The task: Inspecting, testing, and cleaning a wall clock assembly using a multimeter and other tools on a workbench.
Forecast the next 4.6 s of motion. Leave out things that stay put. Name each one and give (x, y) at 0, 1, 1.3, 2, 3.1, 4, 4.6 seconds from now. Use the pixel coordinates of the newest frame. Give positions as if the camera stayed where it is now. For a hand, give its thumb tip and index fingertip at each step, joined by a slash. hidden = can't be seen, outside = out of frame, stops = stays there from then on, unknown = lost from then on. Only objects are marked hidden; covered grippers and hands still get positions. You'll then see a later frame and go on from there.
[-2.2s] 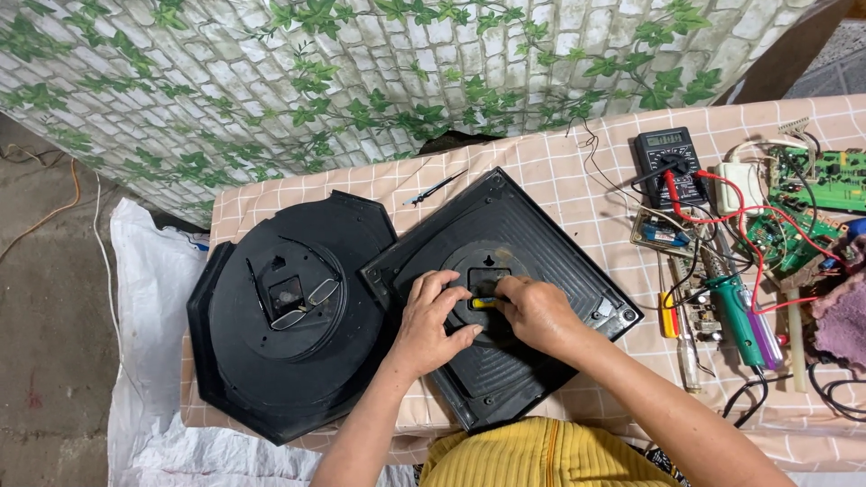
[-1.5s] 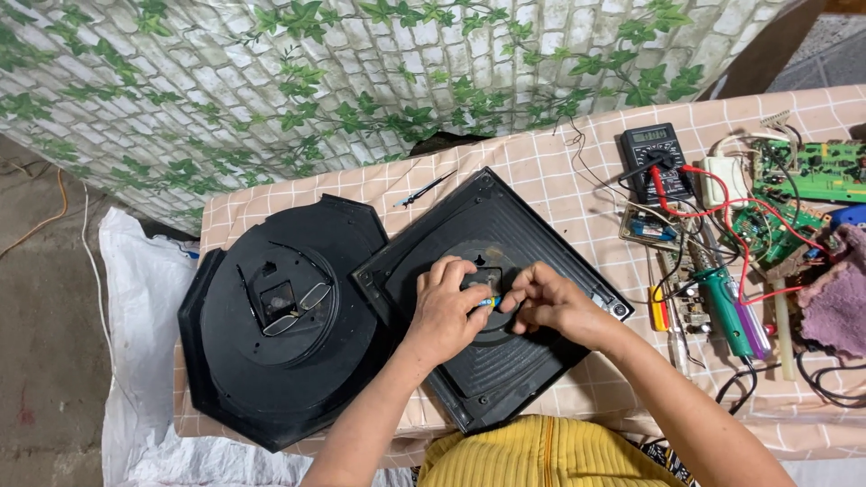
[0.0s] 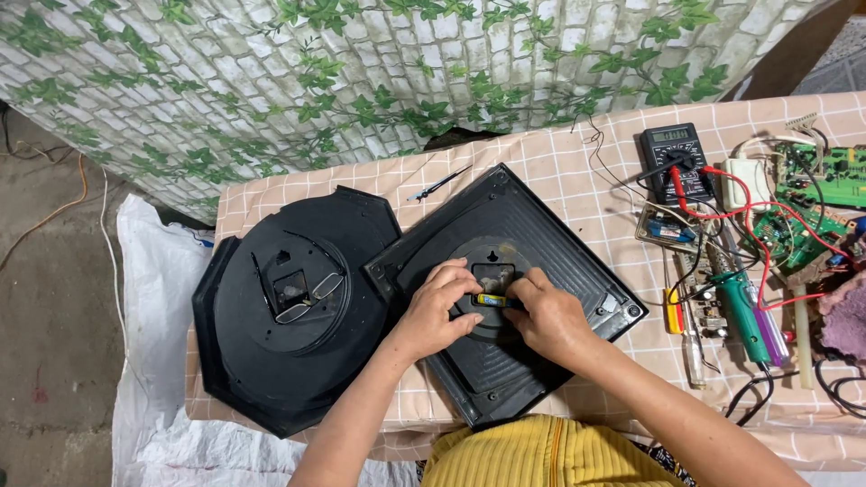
yellow and blue AA battery: (492, 299) (511, 328) (509, 329) (505, 334) (555, 327) (575, 344) (589, 358)
pink cleaning cloth: (847, 311) (847, 311) (847, 311) (847, 311) outside (604, 377) (624, 383)
left hand: (481, 319)/(481, 292) (507, 350)/(500, 327) (511, 356)/(499, 334) (493, 346)/(500, 334) (562, 338)/(560, 317) (563, 354)/(573, 355) (589, 367)/(589, 342)
right hand: (512, 312)/(511, 294) (522, 319)/(511, 321) (522, 314)/(513, 315) (507, 316)/(505, 326) outside (595, 363)/(597, 350) (610, 358)/(606, 337)

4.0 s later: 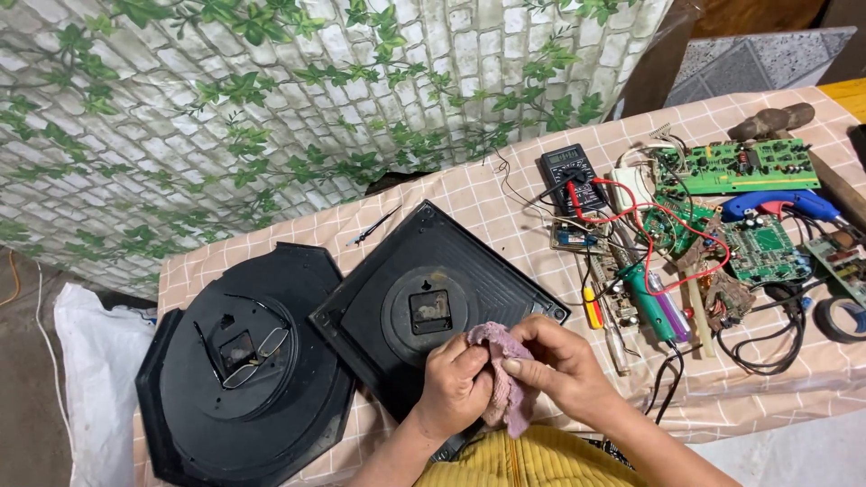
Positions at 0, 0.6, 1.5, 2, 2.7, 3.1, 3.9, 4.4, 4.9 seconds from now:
yellow and blue AA battery: (489, 350) (500, 359) (495, 355) (492, 352) (490, 363) (489, 368) (490, 357) (486, 358) (495, 366)
pink cleaning cloth: (505, 372) (527, 374) (513, 371) (542, 376) (495, 380) (528, 396) (519, 398) (525, 405) (548, 407)
left hand: (483, 361)/(490, 360) (501, 367)/(499, 344) (503, 358)/(502, 349) (496, 359)/(489, 338) (470, 348)/(473, 335) (494, 370)/(491, 360) (479, 354)/(483, 350) (491, 365)/(490, 362) (487, 363)/(488, 360)
right hand: (508, 364)/(510, 352) (526, 357)/(520, 339) (514, 351)/(518, 347) (529, 343)/(512, 319) (499, 359)/(490, 341) (513, 355)/(510, 352) (513, 362)/(502, 344) (519, 364)/(513, 358) (521, 362)/(511, 347)

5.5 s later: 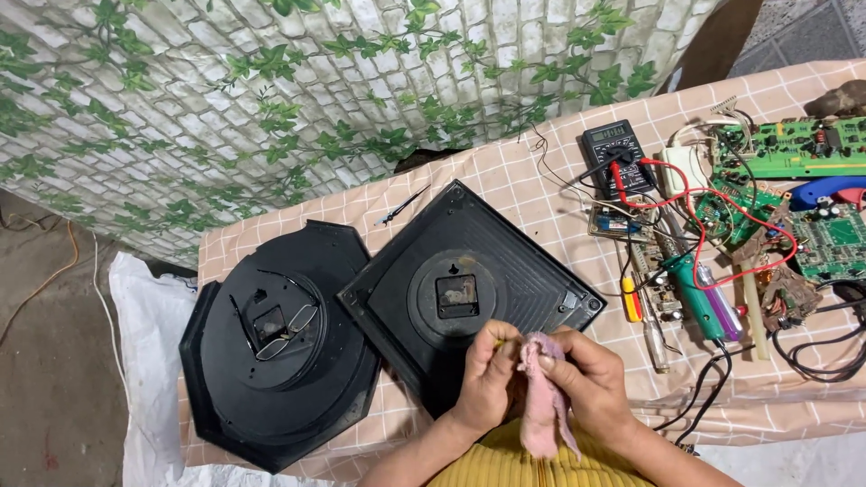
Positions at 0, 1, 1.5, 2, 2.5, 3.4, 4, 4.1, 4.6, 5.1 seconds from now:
yellow and blue AA battery: (506, 346) (448, 314) (445, 300) (454, 308) (457, 307) (459, 309) (453, 309) stops
pink cleaning cloth: (543, 395) (728, 281) (781, 265) stops
left hand: (510, 347)/(516, 350) (440, 322)/(439, 313) (441, 312)/(437, 301) (449, 316)/(451, 303) (453, 310)/(453, 301) (442, 335)/(442, 311) (436, 333)/(444, 310) (435, 335)/(444, 310) (433, 336)/(444, 307) (437, 337)/(435, 309)
right hand: (542, 358)/(537, 357) (737, 254)/(750, 237) (607, 296)/(606, 291) (505, 325)/(503, 309) (499, 322)/(496, 305) (505, 340)/(492, 296) (489, 346)/(470, 303) (489, 347)/(469, 302) (470, 316)/(462, 298) (466, 307)/(464, 304)

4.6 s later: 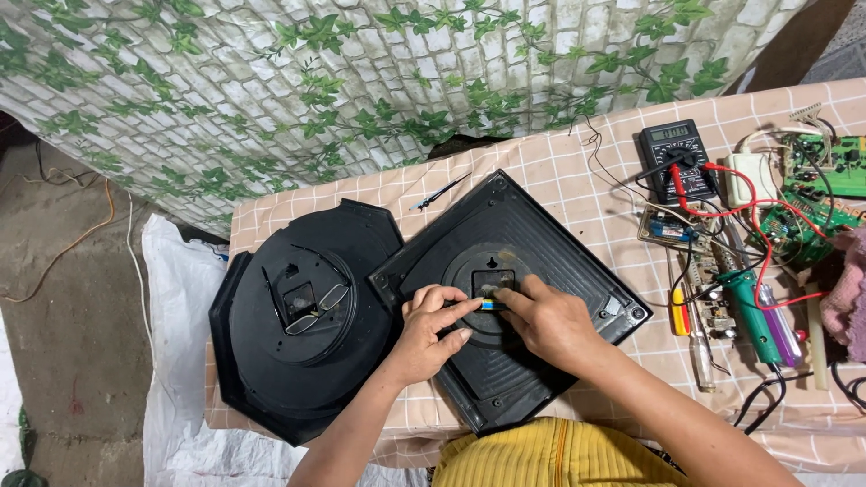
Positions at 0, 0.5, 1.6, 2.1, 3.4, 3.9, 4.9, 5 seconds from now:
yellow and blue AA battery: (487, 304) (484, 302) (487, 303) (488, 302) (488, 301) (520, 276) (638, 259) (636, 260)
left hand: (468, 332)/(482, 303) (472, 333)/(472, 305) (488, 342)/(480, 308) (479, 310)/(477, 303) (478, 306)/(479, 294) (478, 309)/(474, 280) (422, 350)/(421, 336) (423, 344)/(429, 324)
right hand: (506, 315)/(500, 295) (503, 306)/(501, 302) (505, 305)/(501, 303) (507, 306)/(503, 300) (498, 309)/(502, 301) (523, 290)/(526, 279) (650, 270)/(654, 264) (652, 270)/(650, 263)

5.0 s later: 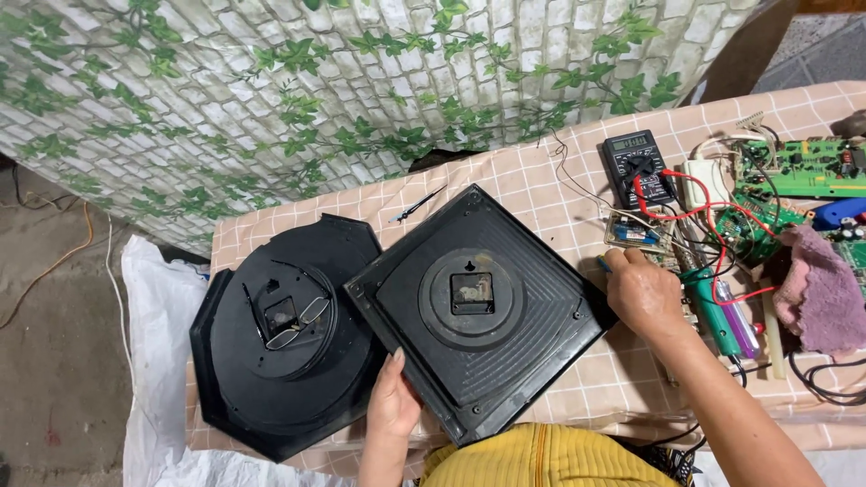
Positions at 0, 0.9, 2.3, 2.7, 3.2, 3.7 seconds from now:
square wall clock with red-brown frame and black back: (478, 307) (456, 290) (487, 309) (484, 310) (463, 317) (473, 331)
left hand: (401, 353)/(407, 333) (385, 350)/(386, 321) (339, 316)/(387, 299) (392, 332)/(333, 279) (380, 310)/(369, 320) (374, 333)/(393, 350)
right hand: (617, 271)/(615, 265) (608, 268)/(617, 265) (601, 229)/(569, 190) (593, 294)/(591, 217) (543, 309)/(555, 250) (536, 340)/(557, 285)

